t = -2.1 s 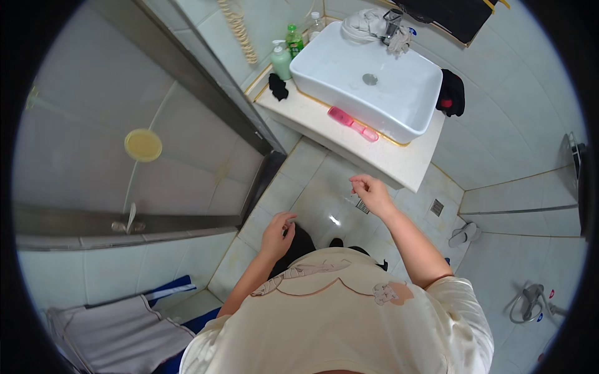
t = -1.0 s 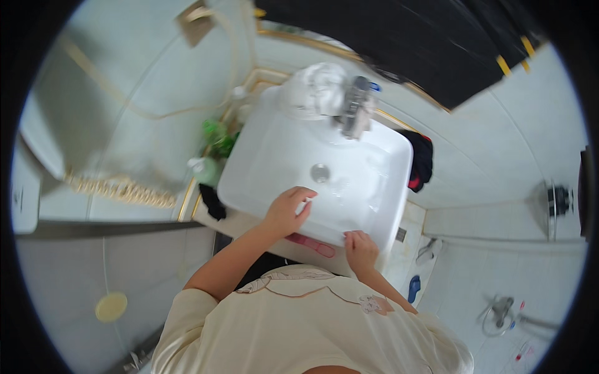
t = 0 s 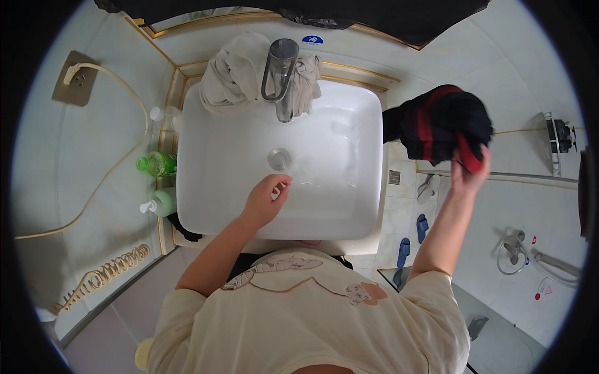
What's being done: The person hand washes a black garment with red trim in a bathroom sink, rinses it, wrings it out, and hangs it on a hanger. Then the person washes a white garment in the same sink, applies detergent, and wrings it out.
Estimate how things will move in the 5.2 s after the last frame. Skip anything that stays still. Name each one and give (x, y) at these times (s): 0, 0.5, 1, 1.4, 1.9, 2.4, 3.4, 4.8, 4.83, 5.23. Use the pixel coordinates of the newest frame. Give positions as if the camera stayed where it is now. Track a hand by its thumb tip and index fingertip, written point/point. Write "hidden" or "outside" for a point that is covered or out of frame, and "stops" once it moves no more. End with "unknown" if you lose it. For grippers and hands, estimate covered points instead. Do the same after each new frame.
black garment with red trim: (444, 124) (278, 203) (280, 182) (286, 173) (281, 162) (276, 157) (267, 167) (276, 167) (275, 169) (289, 169)
left hand: (286, 190)/(289, 182) (272, 187)/(285, 162) (245, 152)/(214, 131) (279, 157)/(271, 141) (277, 150)/(273, 130) (257, 139)/(259, 133) (255, 140)/(253, 143) (262, 166)/(246, 139) (258, 162)/(239, 140) (243, 137)/(252, 138)
right hand: (484, 146)/(477, 134) (326, 227)/(310, 184) (385, 150)/(397, 145) (331, 166)/(341, 144) (305, 140)/(314, 134) (351, 144)/(356, 125) (267, 179)/(265, 168) (267, 158)/(268, 130) (267, 157)/(272, 127) (237, 181)/(238, 154)

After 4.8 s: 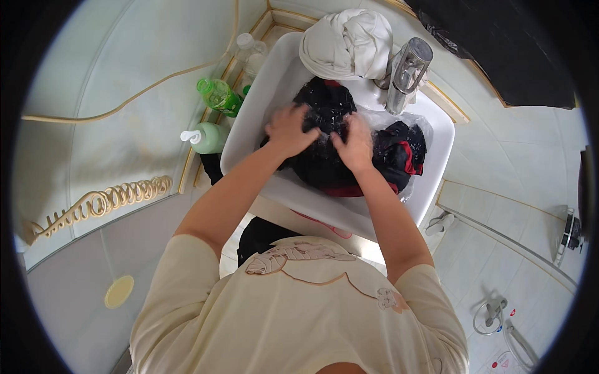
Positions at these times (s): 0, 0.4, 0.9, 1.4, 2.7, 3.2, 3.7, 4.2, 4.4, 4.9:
black garment with red trim: (335, 150) (356, 157) (345, 158) (339, 148) (347, 158) (347, 152) (333, 150) (342, 154) (347, 161) (338, 162)
left hand: (320, 136)/(307, 107) (317, 105)/(322, 110) (315, 122)/(320, 127) (332, 149)/(336, 120) (351, 139)/(352, 135) (326, 157)/(326, 117) (334, 153)/(336, 130) (346, 147)/(347, 128) (336, 172)/(351, 155) (318, 204)/(333, 182)
right hand: (330, 135)/(347, 109) (303, 147)/(314, 121) (339, 108)/(349, 113) (342, 143)/(359, 119) (391, 143)/(390, 149) (370, 176)/(387, 150) (352, 151)/(360, 134) (377, 153)/(386, 136) (373, 186)/(382, 161) (361, 165)/(371, 148)

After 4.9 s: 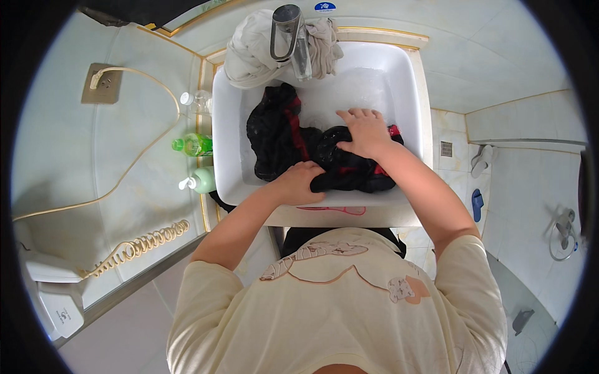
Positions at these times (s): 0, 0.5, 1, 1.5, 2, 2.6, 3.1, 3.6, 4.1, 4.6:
black garment with red trim: (318, 148) (311, 143) (306, 145) (291, 151) (291, 150) (301, 138) (318, 137) (326, 148) (329, 147) (331, 139)
left hand: (317, 193)/(323, 167) (308, 147)/(309, 136) (292, 161)/(287, 146) (292, 184)/(275, 165) (295, 179)/(277, 157) (317, 144)/(298, 131) (291, 115)/(302, 117) (305, 142)/(285, 125) (311, 138)/(313, 125) (322, 117)/(316, 106)
right hand: (341, 139)/(343, 119) (287, 180)/(288, 173) (316, 126)/(322, 127) (325, 139)/(320, 129) (322, 136)/(319, 126) (329, 135)/(333, 124) (282, 143)/(298, 144) (368, 128)/(375, 115) (329, 137)/(333, 128) (343, 94)/(340, 97)

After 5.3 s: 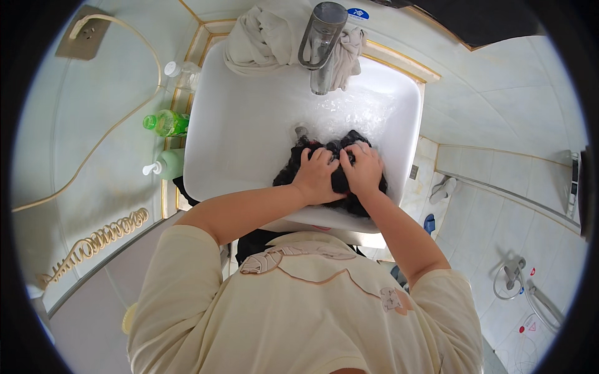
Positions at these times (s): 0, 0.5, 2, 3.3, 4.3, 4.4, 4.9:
black garment with red trim: (332, 170) (345, 159) (305, 143) (346, 155) (322, 153) (321, 158) (350, 179)
left hand: (343, 195)/(337, 163) (354, 149)/(334, 141) (278, 162)/(262, 122) (328, 153)/(310, 115) (252, 159)/(253, 133) (256, 140)/(281, 141) (335, 211)/(346, 169)
right hand: (341, 153)/(347, 151) (340, 114)/(347, 118) (357, 165)/(377, 126) (401, 229)/(393, 170) (353, 149)/(356, 133) (340, 162)/(357, 143) (349, 161)/(334, 147)

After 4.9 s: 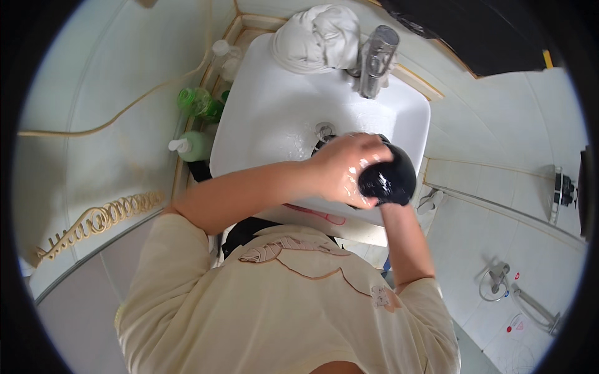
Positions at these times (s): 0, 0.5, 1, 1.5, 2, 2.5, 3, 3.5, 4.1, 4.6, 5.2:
black garment with red trim: (382, 172) (386, 179) (403, 173) (344, 163) (294, 168) (372, 184) (387, 181) (326, 192) (317, 193) (299, 162) (320, 142)
left hand: (369, 198)/(386, 161) (382, 213)/(395, 185) (407, 139)/(401, 125) (326, 128)/(332, 124) (251, 130)/(276, 125) (355, 235)/(367, 215) (381, 227)/(387, 218) (323, 191)/(306, 162) (301, 176)/(293, 156) (270, 138)/(270, 133) (280, 117)/(289, 118)
right hand: (379, 158)/(367, 145) (376, 161)/(368, 153) (382, 154)/(383, 142) (317, 162)/(317, 146) (310, 167)/(301, 146) (347, 172)/(328, 154) (355, 173)/(347, 160) (351, 142)/(351, 129) (339, 172)/(346, 175) (333, 149)/(320, 130) (394, 89)/(375, 88)

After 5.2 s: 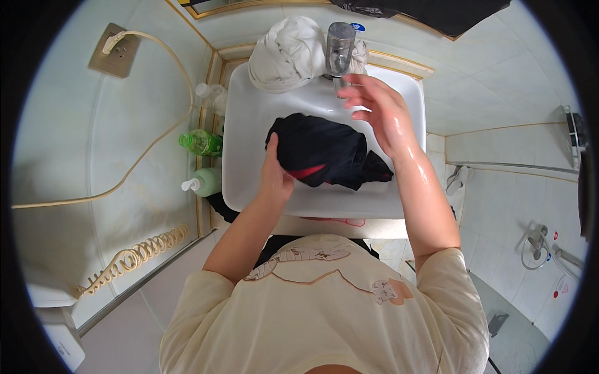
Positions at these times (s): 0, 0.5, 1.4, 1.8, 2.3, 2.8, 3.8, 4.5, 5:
black garment with red trim: (320, 151) (327, 146) (326, 164) (352, 147) (344, 160) (350, 171) (317, 152) (315, 148) (308, 138)
chrome faucet lever: (340, 48) (339, 45) (345, 31) stops
left hand: (276, 138)/(286, 136) (296, 161)/(281, 141) (325, 202)/(318, 192) (306, 121)/(291, 104) (305, 194)/(309, 186) (319, 154)/(309, 143) (269, 123)/(248, 109) (298, 135)/(298, 122) (317, 167)/(313, 153)
right hand: (366, 82)/(350, 86) (347, 48)/(337, 54) (352, 159)/(342, 145) (447, 136)/(438, 127) (360, 194)/(362, 187) (345, 141)/(349, 121) (356, 160)/(363, 145) (361, 155)/(363, 143) (356, 166)/(360, 144)

